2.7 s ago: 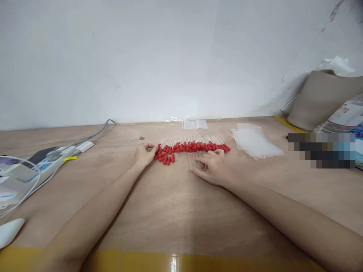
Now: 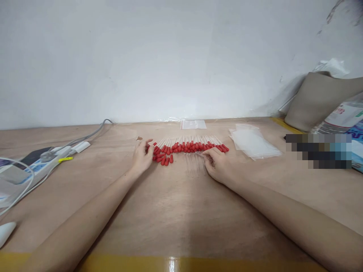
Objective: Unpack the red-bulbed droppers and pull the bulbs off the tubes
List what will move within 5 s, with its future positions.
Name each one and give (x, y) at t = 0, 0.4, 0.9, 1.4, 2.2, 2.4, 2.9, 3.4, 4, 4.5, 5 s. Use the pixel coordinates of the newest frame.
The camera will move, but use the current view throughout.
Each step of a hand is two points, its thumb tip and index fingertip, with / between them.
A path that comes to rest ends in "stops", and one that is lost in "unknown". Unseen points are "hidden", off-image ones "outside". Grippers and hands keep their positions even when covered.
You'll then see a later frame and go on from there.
red-bulbed dropper: hidden hidden (157, 148) (156, 148) (191, 162) (192, 162) (194, 168) (177, 166) (148, 150) hidden hidden
clear dropper tube: hidden hidden hidden hidden hidden hidden hidden (202, 167) (204, 158) (202, 162) hidden
left hand: (152, 146)/(154, 141) (160, 151)/(157, 150) (153, 147)/(153, 146) (153, 148)/(154, 150) (188, 164)/(189, 163) (189, 166)/(191, 162) (193, 168)/(189, 170) (181, 165)/(177, 172) (152, 148)/(149, 144) (152, 146)/(153, 149) (157, 148)/(156, 152)
right hand: (207, 158)/(202, 157) (203, 162)/(199, 162) (204, 160)/(202, 159) (204, 161)/(201, 159) (204, 160)/(200, 155) (199, 166)/(195, 162) (198, 169)/(199, 172) (207, 165)/(202, 168) (211, 162)/(206, 159) (202, 162)/(203, 159) (205, 159)/(203, 159)

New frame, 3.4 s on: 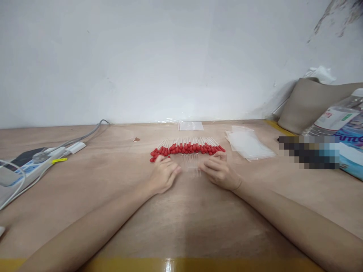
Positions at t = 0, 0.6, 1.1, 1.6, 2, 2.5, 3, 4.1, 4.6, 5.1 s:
red-bulbed dropper: (175, 168) (145, 151) hidden hidden hidden hidden hidden hidden hidden hidden
clear dropper tube: (199, 168) (201, 159) (199, 163) hidden hidden hidden hidden hidden hidden hidden
red-bulbed dropper: hidden hidden (157, 149) (156, 150) (151, 145) (152, 145) (153, 143) (181, 152) (187, 165) (190, 171)
left hand: (178, 167)/(175, 174) (149, 150)/(147, 145) (150, 148)/(150, 150) (154, 149)/(153, 153) (150, 146)/(151, 151) (151, 146)/(152, 151) (153, 146)/(154, 149) (175, 157)/(174, 157) (187, 167)/(186, 165) (188, 170)/(186, 173)
right hand: (204, 167)/(199, 169) (208, 163)/(203, 161) (199, 163)/(200, 161) (202, 161)/(200, 160) (201, 161)/(200, 160) (201, 161)/(199, 159) (201, 161)/(199, 159) (207, 155)/(204, 148) (195, 166)/(193, 165) (195, 172)/(194, 172)

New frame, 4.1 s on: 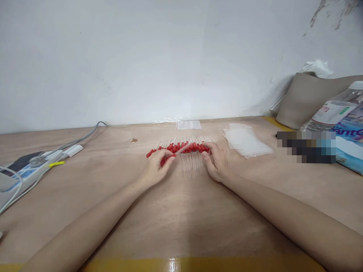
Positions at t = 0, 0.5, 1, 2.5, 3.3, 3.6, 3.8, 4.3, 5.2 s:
red-bulbed dropper: (178, 152) (184, 164) (187, 170) (141, 153) hidden hidden hidden hidden hidden
red-bulbed dropper: hidden hidden hidden (154, 150) (152, 146) (143, 142) (137, 143) (160, 153) (185, 172)
left hand: (171, 157)/(171, 157) (184, 166)/(183, 164) (186, 169)/(183, 173) (147, 149)/(146, 152) (151, 142)/(152, 148) (144, 139)/(144, 145) (138, 144)/(139, 147) (158, 155)/(157, 155) (183, 171)/(183, 171)
right hand: (204, 154)/(201, 146) (192, 165)/(191, 164) (192, 171)/(192, 171) (202, 161)/(200, 161) (197, 166)/(198, 160) (197, 165)/(199, 160) (197, 163)/(199, 159) (199, 160)/(201, 146) (191, 173)/(191, 173)

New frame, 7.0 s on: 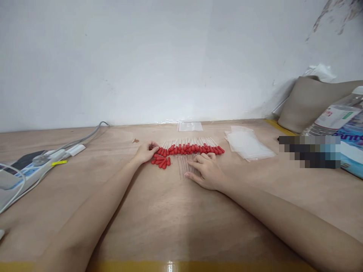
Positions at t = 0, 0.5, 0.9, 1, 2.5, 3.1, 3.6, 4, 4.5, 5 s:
red-bulbed dropper: (161, 149) (158, 149) (158, 146) (158, 147) (184, 174) (145, 153) hidden hidden hidden hidden
red-bulbed dropper: hidden hidden hidden hidden hidden (159, 151) (159, 151) (159, 151) (159, 146) (177, 166)
left hand: (159, 148)/(158, 148) (161, 149)/(157, 151) (159, 145)/(158, 150) (159, 145)/(158, 149) (179, 173)/(179, 175) (150, 151)/(151, 149) (144, 151)/(146, 154) (157, 149)/(153, 150) (160, 145)/(157, 149) (180, 169)/(177, 169)
right hand: (186, 174)/(187, 165) (187, 173)/(188, 165) (187, 173)/(188, 164) (187, 173)/(188, 164) (190, 175)/(189, 174) (199, 160)/(193, 156) (188, 173)/(188, 164) (187, 177)/(187, 163) (194, 165)/(194, 162) (191, 172)/(189, 159)

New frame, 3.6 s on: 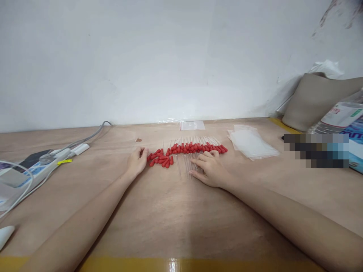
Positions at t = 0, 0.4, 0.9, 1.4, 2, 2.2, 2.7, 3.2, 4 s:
red-bulbed dropper: (162, 150) (162, 150) (162, 145) (180, 165) (190, 170) (190, 171) (170, 161) (150, 150) hidden
clear dropper tube: hidden hidden hidden hidden hidden hidden (200, 164) (198, 157) hidden
left hand: (147, 149)/(148, 153) (160, 148)/(156, 149) (163, 144)/(160, 147) (183, 167)/(180, 167) (188, 169)/(188, 169) (187, 172)/(185, 172) (175, 168)/(176, 170) (155, 148)/(156, 143) (163, 149)/(161, 150)
right hand: (191, 171)/(191, 163) (190, 175)/(190, 161) (197, 163)/(196, 160) (194, 171)/(192, 158) (195, 169)/(198, 171) (196, 172)/(198, 175) (205, 167)/(204, 171) (205, 161)/(201, 161) (197, 179)/(194, 163)

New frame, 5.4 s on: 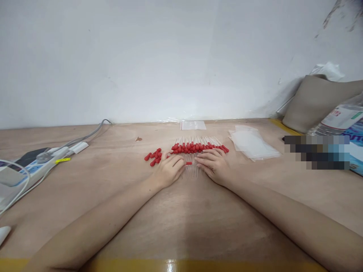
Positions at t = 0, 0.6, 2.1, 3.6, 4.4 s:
red-bulbed dropper: (189, 163) (191, 166) (192, 167) (158, 152) hidden
left hand: (184, 165)/(185, 166) (190, 167)/(193, 164) (187, 170)/(191, 166) (162, 149)/(161, 145) (173, 146)/(170, 149)
right hand: (199, 165)/(194, 160) (197, 168)/(193, 165) (198, 172)/(192, 168) (208, 161)/(205, 159) (205, 163)/(201, 160)

